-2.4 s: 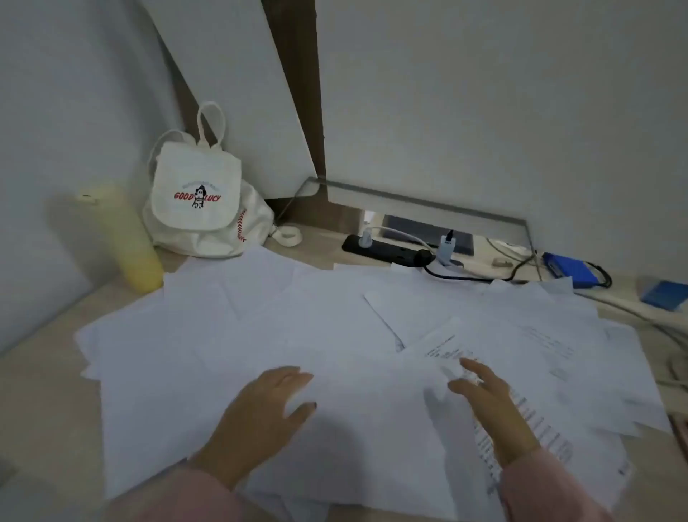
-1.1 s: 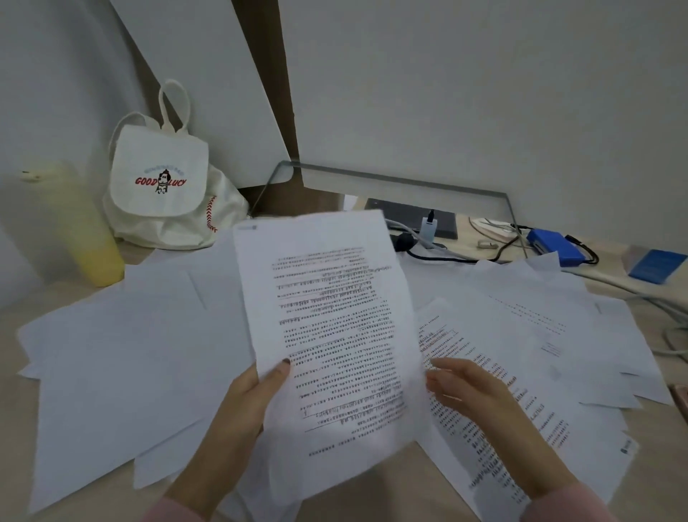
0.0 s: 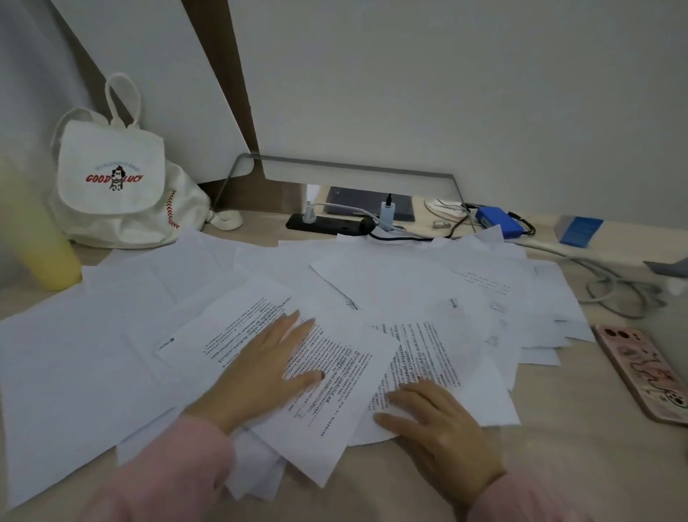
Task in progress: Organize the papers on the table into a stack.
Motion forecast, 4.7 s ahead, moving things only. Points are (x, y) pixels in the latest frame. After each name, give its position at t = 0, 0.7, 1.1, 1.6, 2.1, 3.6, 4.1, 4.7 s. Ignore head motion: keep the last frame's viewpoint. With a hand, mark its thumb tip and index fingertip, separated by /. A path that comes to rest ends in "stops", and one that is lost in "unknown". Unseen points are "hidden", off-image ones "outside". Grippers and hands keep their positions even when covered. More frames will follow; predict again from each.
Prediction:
printed paper sheets: (282, 371) (301, 383) (300, 387) (311, 352) (303, 408) (315, 367) (338, 432) (346, 476)
printed sheet with corner logo: (430, 371) (417, 380) (430, 356) (465, 280) (328, 352) hidden hidden hidden
bunch of printed pages: (392, 285) (392, 285) (392, 285) (392, 285) (392, 285) (404, 278) (369, 281) (410, 344)
left hand: (334, 376)/(315, 312) (338, 360)/(345, 320) (329, 319)/(321, 315) (226, 300)/(236, 302) (254, 318)/(259, 317) (250, 343)/(250, 325) (263, 376)/(267, 354) (285, 422)/(266, 381)
right hand: (393, 412)/(379, 419) (470, 377)/(479, 386) (502, 350)/(490, 355) (507, 348)/(505, 347) (383, 412)/(369, 403) (459, 302)/(438, 299) (467, 312)/(459, 306) (506, 344)/(485, 353)

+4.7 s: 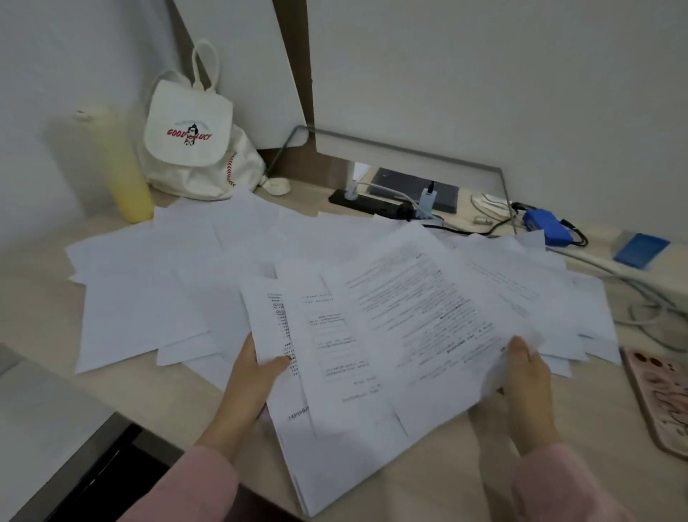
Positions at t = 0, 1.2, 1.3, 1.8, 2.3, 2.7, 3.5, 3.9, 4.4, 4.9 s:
printed paper sheets: (333, 414) (338, 374) (337, 374) (299, 361) (293, 347) (303, 356) (317, 343) (315, 346) (297, 379) (298, 381)
bunch of printed pages: (419, 323) (344, 314) (341, 312) (358, 304) (342, 294) (317, 294) hidden hidden hidden hidden
pages with boxed text: hidden (459, 282) (459, 282) (459, 282) (459, 282) (459, 282) (479, 289) (465, 289) (343, 306) (374, 289)
left hand: (291, 360)/(282, 325) (302, 314)/(299, 298) (301, 317)/(300, 302) (264, 296)/(277, 295) (250, 302)/(270, 303) (263, 317)/(268, 311) (267, 319)/(271, 303) (267, 320)/(252, 285) (262, 295)/(279, 304) (269, 313)/(263, 333)
right hand: (511, 337)/(488, 342) (413, 351)/(404, 347) (405, 346)/(406, 337) (412, 271)/(413, 284) (359, 330)/(351, 329) (397, 332)/(387, 328) (444, 336)/(467, 321) (475, 325)/(468, 338) (335, 370)/(331, 367) (443, 333)/(431, 322)

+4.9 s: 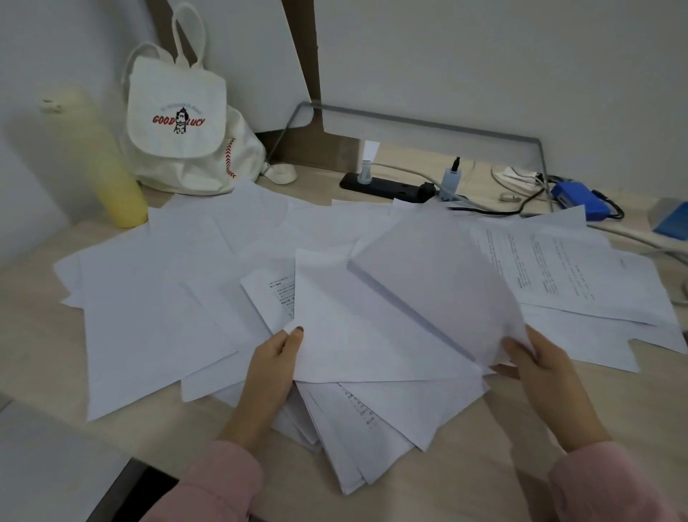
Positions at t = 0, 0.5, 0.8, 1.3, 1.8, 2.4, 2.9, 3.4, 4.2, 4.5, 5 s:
printed paper sheets: (344, 404) (350, 402) (351, 403) (336, 401) (333, 401) (323, 361) (298, 362) (286, 429) (319, 420) (320, 417) (308, 396)
pages with boxed text: (430, 296) (389, 317) (401, 317) (414, 330) (414, 333) (427, 301) (384, 268) (351, 307) (342, 318) (329, 323) (357, 320)
left hand: (301, 328)/(298, 352) (300, 329)/(300, 356) (300, 329)/(306, 354) (297, 324)/(293, 358) (296, 332)/(299, 360) (285, 339)/(303, 325) (251, 338)/(256, 311) (223, 307)/(250, 316) (245, 336)/(260, 358) (247, 338)/(261, 361) (247, 340)/(264, 349)
right hand: (503, 336)/(489, 325) (421, 386)/(395, 364) (421, 376)/(430, 390) (350, 391)/(358, 357) (343, 374)/(348, 357) (396, 343)/(403, 358) (442, 228)/(433, 243) (453, 212)/(441, 214) (423, 315)/(413, 328) (498, 240)/(488, 232) (405, 321)/(403, 336)

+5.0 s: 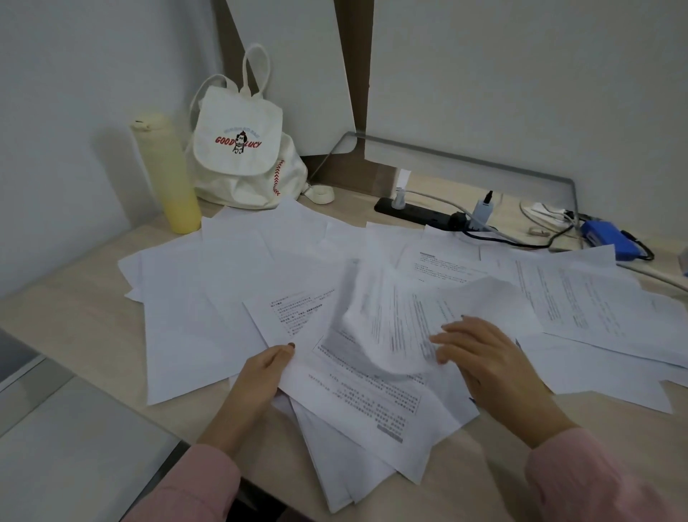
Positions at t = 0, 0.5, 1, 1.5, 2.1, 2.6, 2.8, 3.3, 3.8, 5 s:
printed paper sheets: (344, 404) (347, 408) (344, 395) (348, 392) (344, 399) (344, 386) (346, 363) (349, 363) (353, 361) (363, 358)
pages with boxed text: (403, 334) (383, 353) (384, 363) (384, 361) (389, 344) (336, 291) (325, 322) hidden hidden hidden
sheet with boxed text: (457, 274) (457, 274) (457, 274) (457, 274) (457, 274) (457, 274) (457, 274) (457, 274) (455, 319) (355, 339)
left hand: (291, 345)/(306, 355) (292, 344)/(304, 359) (281, 331)/(297, 331) (327, 356)/(329, 346) (299, 332)/(312, 326) (309, 337)/(326, 339) (309, 349)/(310, 335) (294, 346)/(274, 323) (297, 349)/(287, 334) (291, 310)/(299, 309)
right hand: (447, 339)/(440, 355) (454, 383)/(433, 367) (407, 432)/(402, 369) (395, 452)/(386, 361) (418, 416)/(391, 361) (298, 317)/(315, 314) (339, 315)/(339, 312) (404, 346)/(403, 346) (499, 342)/(507, 334) (438, 320)/(425, 308)

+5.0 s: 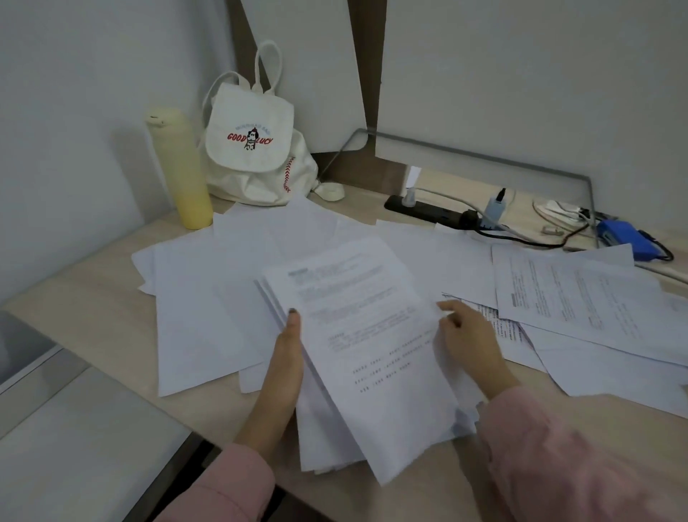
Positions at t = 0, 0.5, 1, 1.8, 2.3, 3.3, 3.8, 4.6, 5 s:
printed paper sheets: (371, 355) (375, 323) (410, 223) (401, 251) (462, 339) (548, 469) stops
printed sheet with boxed paragraphs: (581, 299) (581, 299) (581, 299) (581, 299) (581, 299) (581, 299) (581, 299) (587, 298) (574, 267)
left hand: (301, 303)/(309, 303) (321, 310)/(318, 276) (340, 211)/(334, 184) (339, 260)/(324, 242) (409, 300)/(409, 286) (511, 382)/(502, 340) (524, 395)/(499, 351) (513, 393)/(492, 359) (511, 392)/(490, 362)
right hand: (449, 317)/(436, 305) (428, 294)/(435, 279) (470, 230)/(465, 205) (462, 280)/(451, 257) (550, 355)/(539, 339) (674, 437)/(678, 424) (511, 331)/(534, 303) (543, 311)/(530, 291) (600, 275)/(586, 247)

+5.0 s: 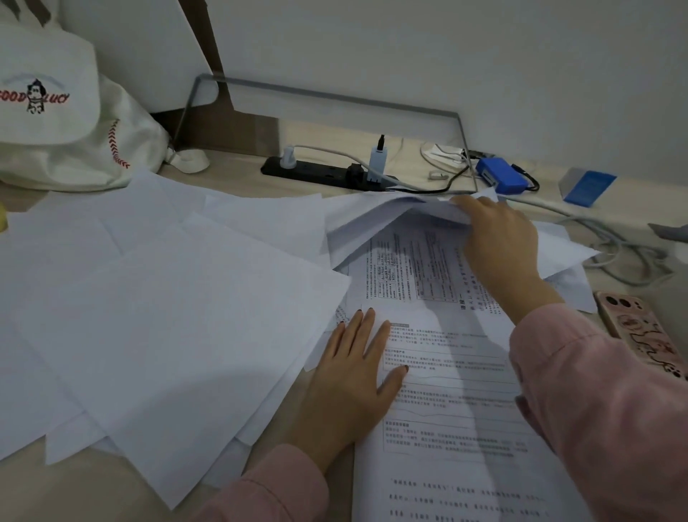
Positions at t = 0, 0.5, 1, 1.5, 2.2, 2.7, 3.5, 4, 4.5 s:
printed sheet with boxed paragraphs: (451, 213) (480, 217) (477, 246) (443, 64) (259, 293) (231, 308) (231, 308) (231, 308) (315, 260)
densely printed sheet: (371, 215) (425, 79) (391, 104) outside (85, 308) outside (215, 313) (201, 246) (139, 271)
left hand: (399, 361)/(382, 330) (392, 285)/(375, 255) (423, 141)/(418, 147) (355, 62)/(364, 63) (148, 336)/(171, 326) (4, 287)/(18, 271) (109, 245)/(102, 225) (55, 276)/(68, 247) (15, 299)/(40, 276)
right hand: (469, 220)/(455, 191) (546, 183)/(526, 143) (543, 193)/(526, 147) (410, 217)/(379, 116) (381, 299)/(362, 278) (254, 370)/(266, 310) (296, 242)/(281, 228) (251, 264)/(247, 238) (292, 323)/(273, 296)

